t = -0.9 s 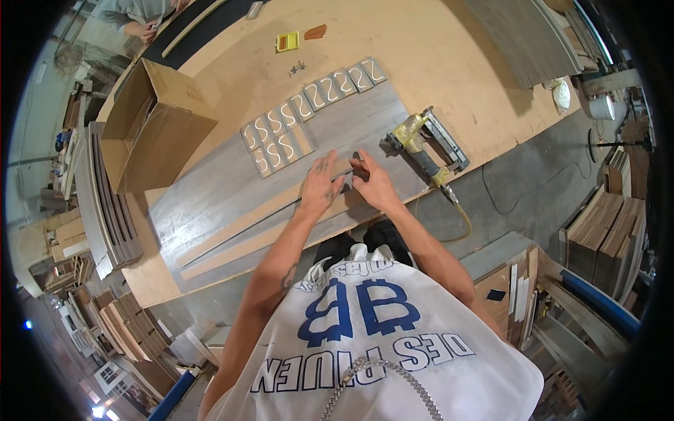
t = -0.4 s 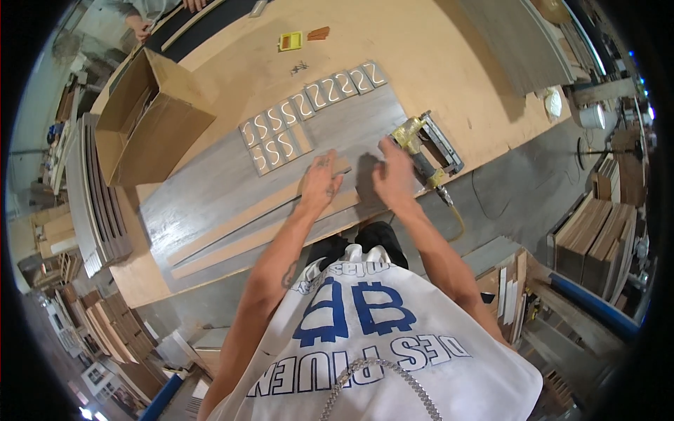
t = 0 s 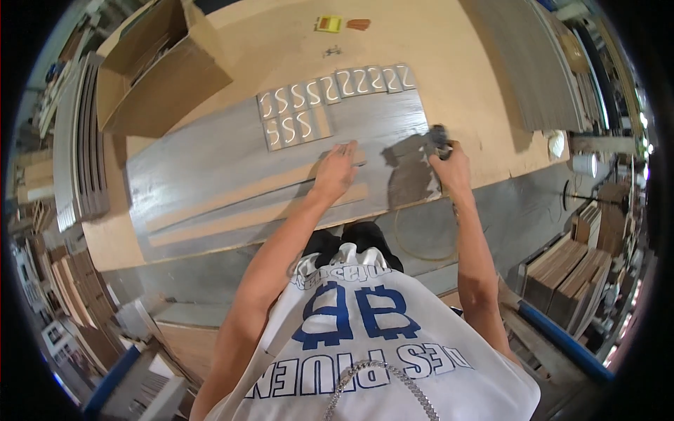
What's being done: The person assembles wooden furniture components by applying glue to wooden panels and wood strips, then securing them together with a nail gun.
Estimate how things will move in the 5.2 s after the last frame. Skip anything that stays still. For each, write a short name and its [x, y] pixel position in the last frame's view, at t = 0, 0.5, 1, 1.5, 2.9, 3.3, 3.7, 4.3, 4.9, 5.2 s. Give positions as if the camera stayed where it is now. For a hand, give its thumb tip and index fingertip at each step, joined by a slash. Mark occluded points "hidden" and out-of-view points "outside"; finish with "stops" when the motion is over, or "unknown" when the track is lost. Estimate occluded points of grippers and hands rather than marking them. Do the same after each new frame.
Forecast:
yellow pneumatic nail gun: [439, 147] [394, 170] [392, 169] [392, 159] [370, 177] [365, 174] [365, 163] [410, 145] [419, 150] [419, 150]
long thin wood strip: [253, 191] [249, 191] [246, 191] [246, 190] [240, 195] [237, 196] [237, 195] [249, 189] [225, 205] [216, 205]
long thin wood strip: [256, 217] [256, 217] [256, 217] [256, 217] [256, 217] [256, 217] [256, 217] [256, 217] [236, 214] [233, 214]
left hand: [354, 166]/[352, 140] [354, 168]/[355, 143] [354, 167]/[358, 142] [353, 168]/[356, 142] [346, 176]/[343, 167] [344, 177]/[339, 155] [344, 177]/[341, 156] [295, 181]/[282, 166] [263, 213]/[279, 213] [233, 208]/[246, 198]
right hand: [430, 155]/[446, 141] [386, 169]/[392, 172] [383, 168]/[392, 175] [384, 157]/[392, 165] [364, 177]/[368, 178] [361, 174]/[370, 179] [359, 162]/[368, 169] [403, 154]/[417, 144] [325, 198]/[304, 171] [328, 216]/[296, 174]

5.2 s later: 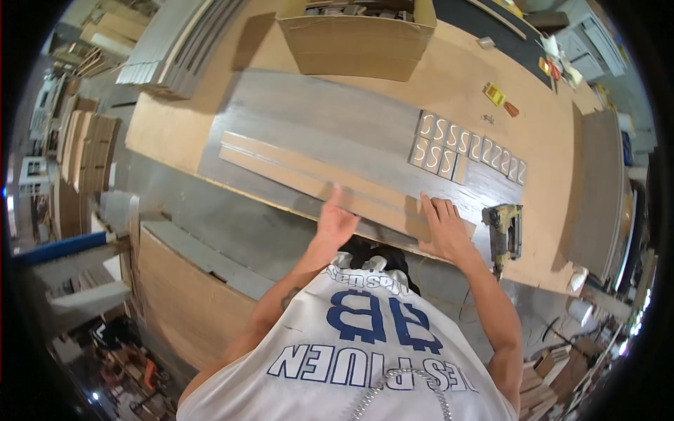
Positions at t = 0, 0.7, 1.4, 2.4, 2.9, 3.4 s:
long thin wood strip: [337, 175] [400, 179] [347, 178] stops
long thin wood strip: [330, 189] [388, 198] [335, 195] stops
left hand: [341, 186]/[355, 184] [317, 181]/[309, 165] [383, 207]/[392, 187] [387, 227]/[402, 209] [393, 239]/[406, 221] [405, 231]/[414, 213]
right hand: [422, 243]/[424, 196] [506, 219]/[506, 204] [443, 234]/[452, 232] [451, 212]/[461, 199] [450, 182]/[462, 180] [446, 185]/[457, 184]

